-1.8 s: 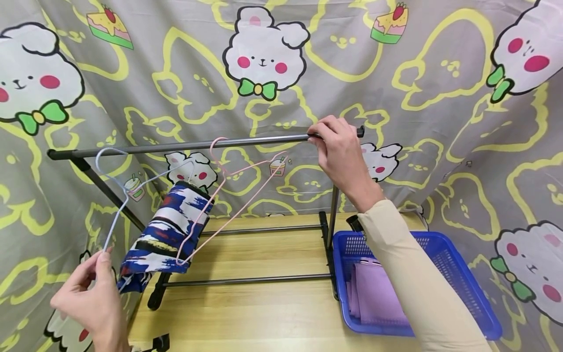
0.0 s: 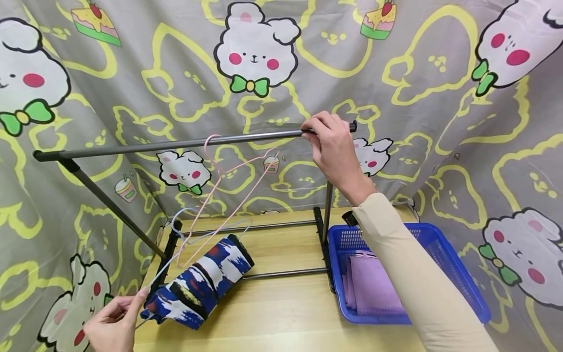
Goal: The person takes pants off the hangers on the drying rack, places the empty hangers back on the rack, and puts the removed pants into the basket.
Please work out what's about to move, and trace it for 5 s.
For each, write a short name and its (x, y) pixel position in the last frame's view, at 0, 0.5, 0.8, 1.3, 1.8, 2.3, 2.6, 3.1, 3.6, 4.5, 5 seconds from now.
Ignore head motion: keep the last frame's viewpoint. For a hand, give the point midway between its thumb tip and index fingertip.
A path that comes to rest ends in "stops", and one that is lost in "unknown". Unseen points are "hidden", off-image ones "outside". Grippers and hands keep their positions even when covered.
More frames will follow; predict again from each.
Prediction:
light blue hanger: (192, 252) (211, 254) (219, 253) (237, 249) (258, 252) (266, 251) (269, 250) (279, 250) (284, 249) (293, 252) (294, 250)
blue, white and red patterned pants: (202, 283) (216, 284) (227, 281) (244, 278) (261, 282) (269, 282) (272, 281) (280, 282) (284, 279) (289, 283) (286, 279)
left hand: (138, 298) (153, 294) (163, 288) (182, 280) (202, 277) (211, 275) (215, 273) (223, 271) (228, 266) (236, 269) (242, 268)
right hand: (303, 130) (302, 130) (302, 130) (303, 130) (304, 132) (320, 151) (328, 180) (333, 228) (317, 266) (316, 269) (321, 263)

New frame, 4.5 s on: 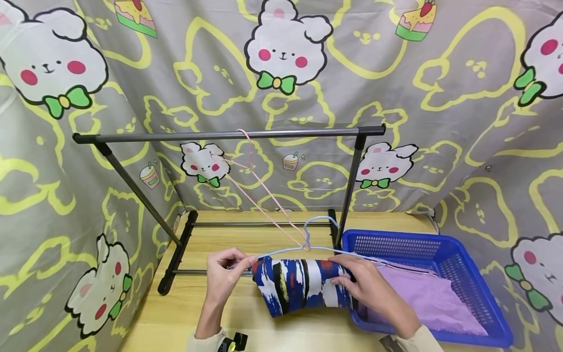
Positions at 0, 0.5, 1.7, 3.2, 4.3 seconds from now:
light blue hanger: (310, 252) (311, 251) (316, 253) (266, 262) (222, 252)
blue, white and red patterned pants: (304, 284) (301, 279) (302, 284) (332, 296) (335, 299)
left hand: (252, 264) (258, 264) (268, 271) (215, 292) (169, 286)
right hand: (331, 271) (337, 266) (343, 278) (384, 293) (384, 293)

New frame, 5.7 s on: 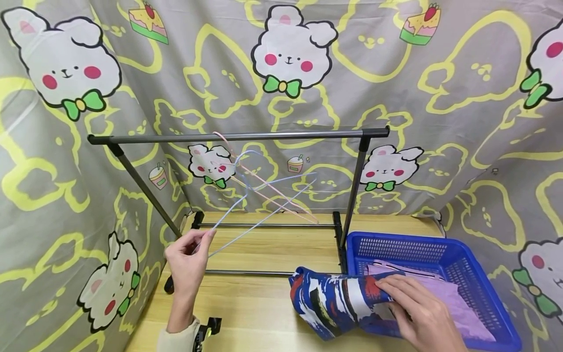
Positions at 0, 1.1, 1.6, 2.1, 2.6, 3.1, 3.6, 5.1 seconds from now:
light blue hanger: (253, 203) (278, 182) (280, 186) (281, 187) (281, 187) (279, 191) stops
blue, white and red patterned pants: (337, 301) (333, 303) (332, 305) (329, 306) (328, 301) (329, 295) (330, 291) (387, 293)
left hand: (211, 236) (239, 208) (243, 210) (244, 211) (241, 214) (240, 224) (283, 259) (368, 288)
right hand: (385, 296) (380, 298) (377, 299) (375, 299) (376, 295) (378, 292) (380, 288) (415, 294)

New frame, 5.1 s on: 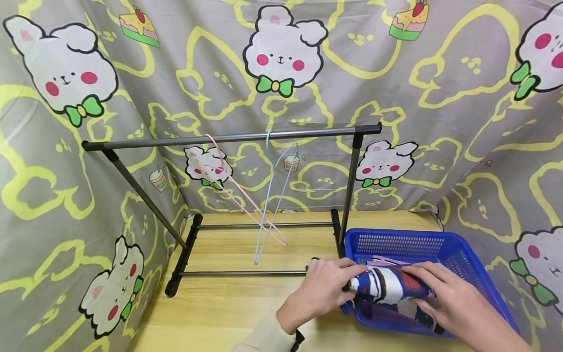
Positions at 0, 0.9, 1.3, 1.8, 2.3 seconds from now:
blue, white and red patterned pants: (384, 287) (413, 255) (410, 256) (409, 273) (405, 279)
left hand: (366, 283) (402, 259) (401, 265) (402, 282) (396, 283)
right hand: (410, 287) (447, 265) (434, 264) (433, 288) (419, 279)

